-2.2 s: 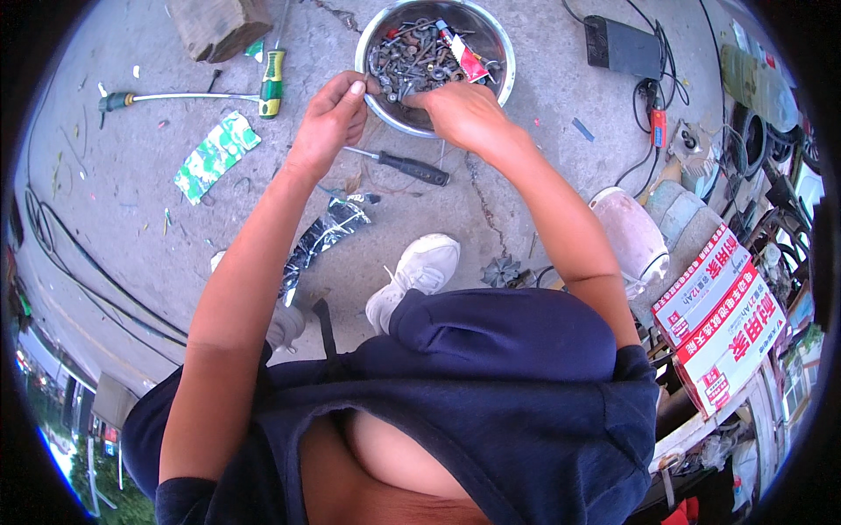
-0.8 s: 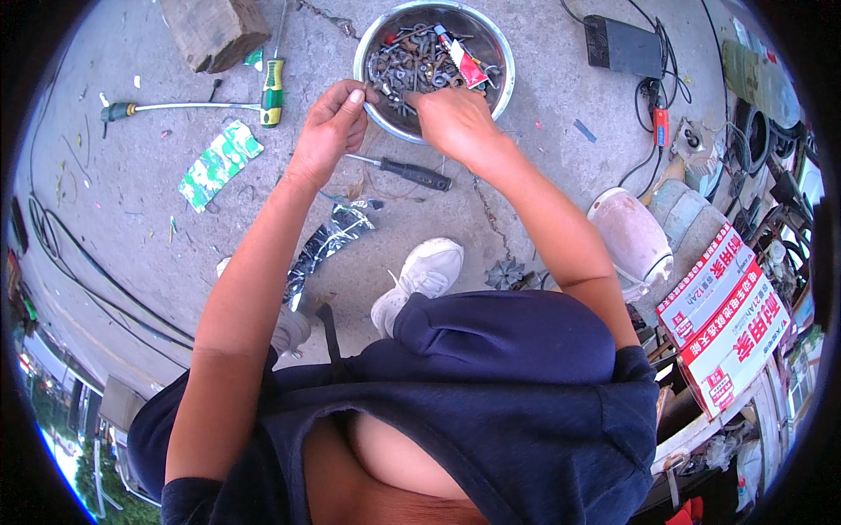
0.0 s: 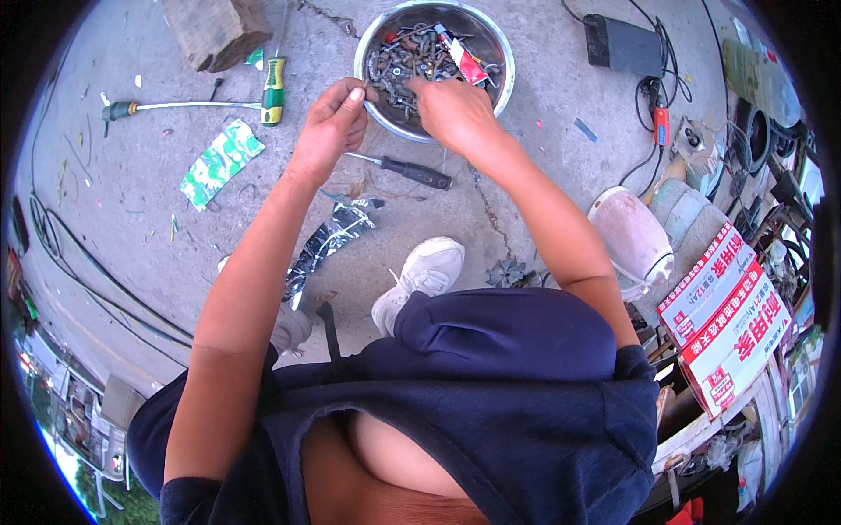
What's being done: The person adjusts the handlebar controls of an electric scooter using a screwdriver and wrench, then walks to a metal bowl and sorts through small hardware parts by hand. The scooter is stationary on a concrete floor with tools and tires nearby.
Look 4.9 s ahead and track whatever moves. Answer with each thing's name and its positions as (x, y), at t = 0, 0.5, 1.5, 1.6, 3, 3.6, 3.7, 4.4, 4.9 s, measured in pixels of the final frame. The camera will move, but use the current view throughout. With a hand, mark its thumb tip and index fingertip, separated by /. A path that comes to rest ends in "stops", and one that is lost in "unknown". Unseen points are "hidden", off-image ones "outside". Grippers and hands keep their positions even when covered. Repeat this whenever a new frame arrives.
steel bowl of screws and bolts: (435, 70) (434, 71) (434, 70) (436, 70) (413, 80) stops
red and white glue tube: (464, 59) (464, 59) (445, 41) (443, 41) hidden (424, 124) stops
left hand: (360, 88)/(375, 99) (361, 89)/(375, 100) (361, 91)/(375, 101) (362, 93)/(375, 104) (406, 141)/(409, 154) (408, 146)/(414, 156) stops
right hand: (431, 103)/(419, 95) (431, 112)/(420, 110) (459, 78)/(460, 44) (457, 80)/(457, 46) (421, 100)/(405, 74) (427, 100)/(407, 77) (421, 104)/(407, 77) (410, 151)/(386, 131) (417, 94)/(410, 68)

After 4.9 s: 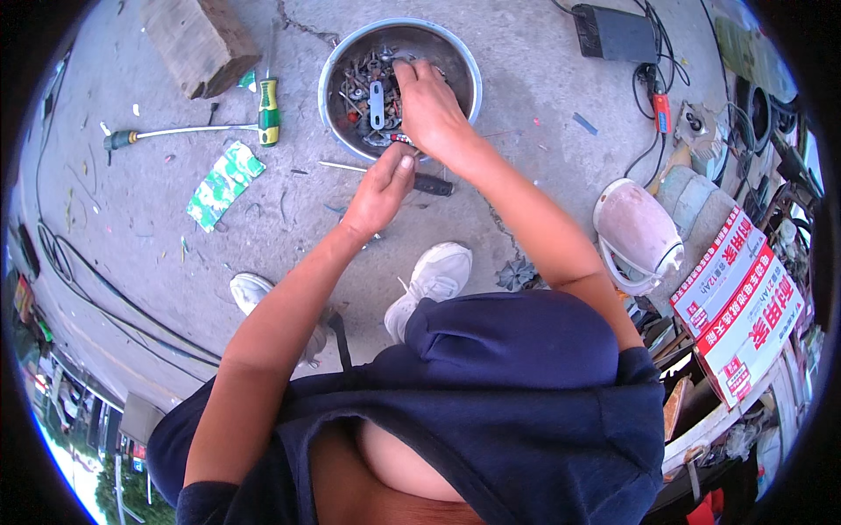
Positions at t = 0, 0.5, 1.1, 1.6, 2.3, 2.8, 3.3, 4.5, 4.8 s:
small metal bolt: hidden hidden hidden hidden hidden hidden hidden (409, 154) (389, 180)
left hand: (411, 157)/(417, 164) (411, 166)/(415, 155) (412, 159)/(419, 164) (413, 159)/(419, 164) (411, 159)/(418, 164) (412, 159)/(417, 164) (410, 159)/(414, 165) (405, 154)/(417, 163) (370, 124)/(429, 138)
right hand: (411, 103)/(401, 77) (401, 153)/(377, 131) (419, 99)/(412, 84) (414, 134)/(403, 110) (418, 116)/(416, 103) (423, 115)/(420, 101) (438, 104)/(438, 94) (411, 159)/(411, 147) (421, 123)/(419, 124)

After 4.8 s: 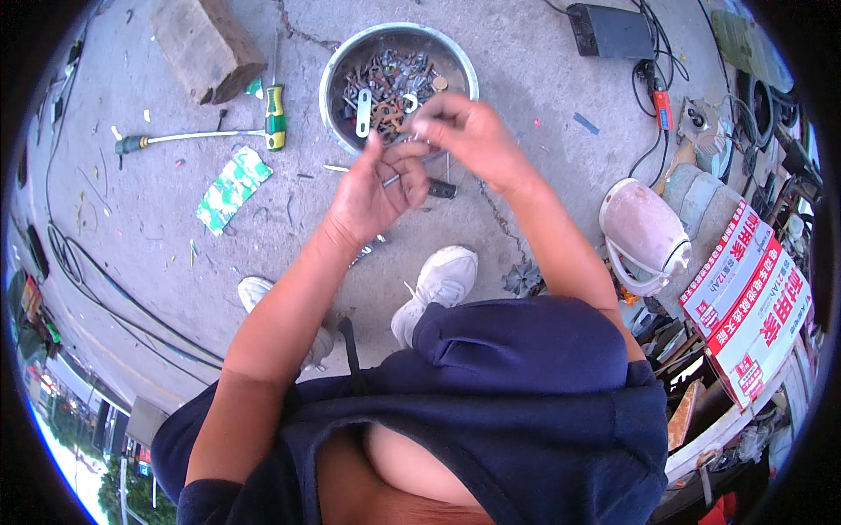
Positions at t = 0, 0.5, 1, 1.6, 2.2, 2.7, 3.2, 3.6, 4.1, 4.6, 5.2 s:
steel bowl of screws and bolts: (399, 93) (399, 93) (399, 93) (398, 96) (404, 99) (398, 102) (402, 105) (398, 106) (395, 106) (398, 104) (408, 69)
red and white glue tube: (414, 134) (414, 134) (414, 134) (414, 134) (430, 130) (442, 126) (457, 122) (448, 128) (450, 126) (453, 133) (472, 101)
left hand: (371, 127)/(429, 139) (333, 98)/(383, 100) (326, 87)/(325, 78) (349, 113)/(347, 108) (362, 135)/(360, 114) (360, 142)/(355, 114) (359, 147)/(356, 124) (358, 145)/(359, 125) (358, 146)/(357, 125) (359, 144)/(354, 120) (363, 109)/(356, 81)
right hand: (420, 124)/(419, 126) (448, 102)/(431, 97) (483, 87)/(471, 85) (488, 95)/(494, 95) (428, 97)/(433, 78) (379, 142)/(370, 109) (408, 126)/(406, 96) (386, 153)/(379, 124) (396, 156)/(390, 130) (434, 122)/(443, 128) (446, 98)/(451, 89)

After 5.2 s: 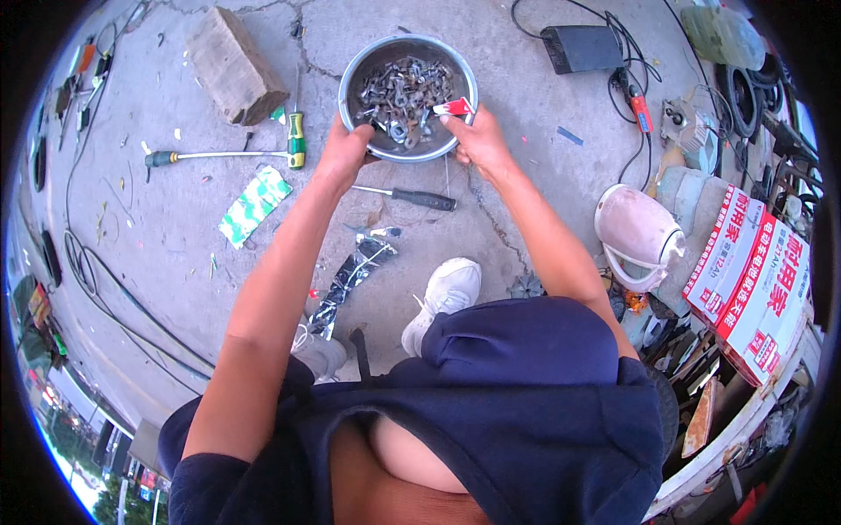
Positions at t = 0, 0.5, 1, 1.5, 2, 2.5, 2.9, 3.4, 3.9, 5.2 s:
steel bowl of screws and bolts: (409, 98) (407, 122) (407, 131) stops
red and white glue tube: (453, 108) (452, 125) (453, 131) (455, 133) (453, 133) (452, 127) (441, 132) (452, 124) stops
left hand: (372, 134)/(366, 111) (376, 158)/(369, 137) (380, 168)/(371, 152) (381, 172)/(370, 153) (382, 176)/(372, 156) (381, 171)/(374, 154) (380, 168)/(374, 153) (383, 166)/(374, 146) (385, 174)/(376, 158) (384, 176)/(374, 155)
right hand: (442, 121)/(446, 114) (448, 138)/(448, 128) (446, 144)/(448, 134) (464, 141)/(470, 118) (465, 142)/(468, 124) (466, 107)/(460, 94) (427, 99)/(415, 88) (394, 166)/(364, 144) (417, 187)/(394, 167) (404, 168)/(395, 149)

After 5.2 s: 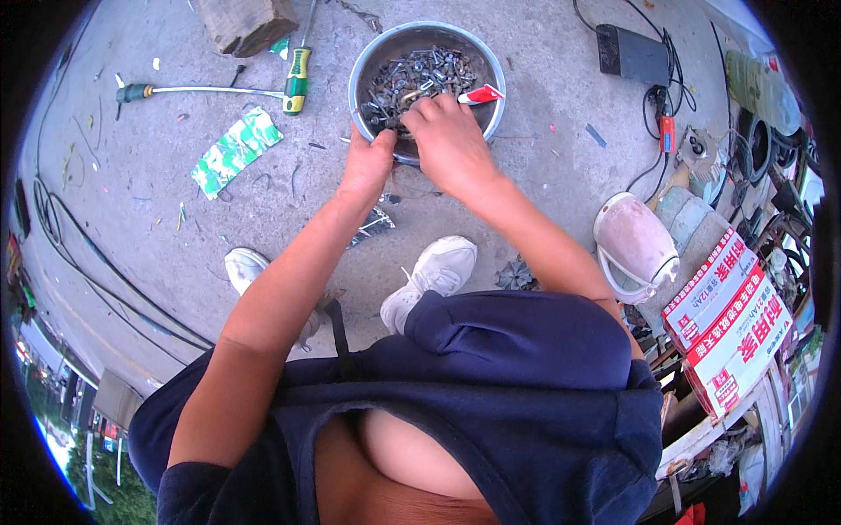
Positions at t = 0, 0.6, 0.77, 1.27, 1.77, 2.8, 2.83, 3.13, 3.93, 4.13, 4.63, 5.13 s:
right hand: (422, 133)/(414, 108) (416, 110)/(412, 97) (415, 102)/(411, 94) (409, 100)/(410, 87) (405, 102)/(407, 79) (425, 95)/(430, 71) (427, 93)/(432, 68) (420, 90)/(424, 75) (404, 114)/(397, 87) (429, 98)/(443, 73) (420, 99)/(420, 68) (427, 107)/(429, 80)

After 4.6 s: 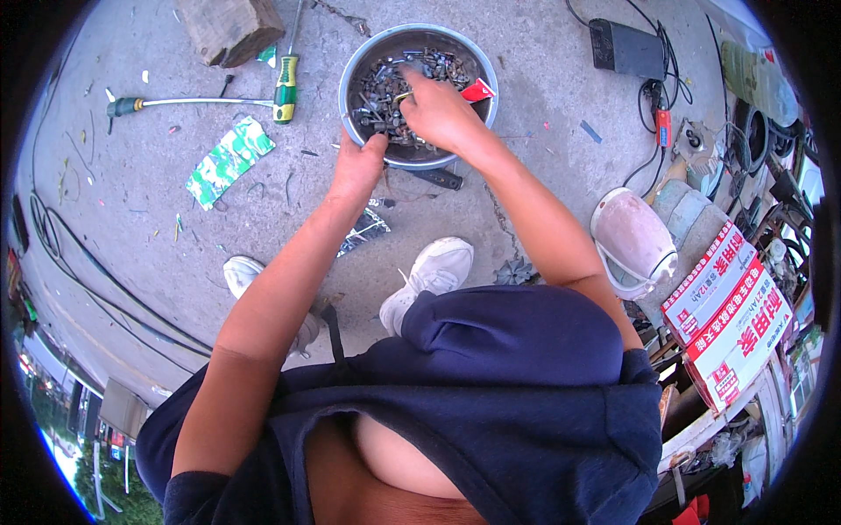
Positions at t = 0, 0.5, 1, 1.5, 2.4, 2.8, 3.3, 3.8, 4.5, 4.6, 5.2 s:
right hand: (410, 102)/(409, 70) (417, 110)/(418, 83) (419, 121)/(408, 99) (430, 100)/(427, 82) (440, 96)/(433, 74) (435, 106)/(424, 97) (428, 95)/(413, 87) (425, 105)/(408, 85) (416, 112)/(398, 95) (419, 102)/(401, 81) (423, 98)/(420, 71)

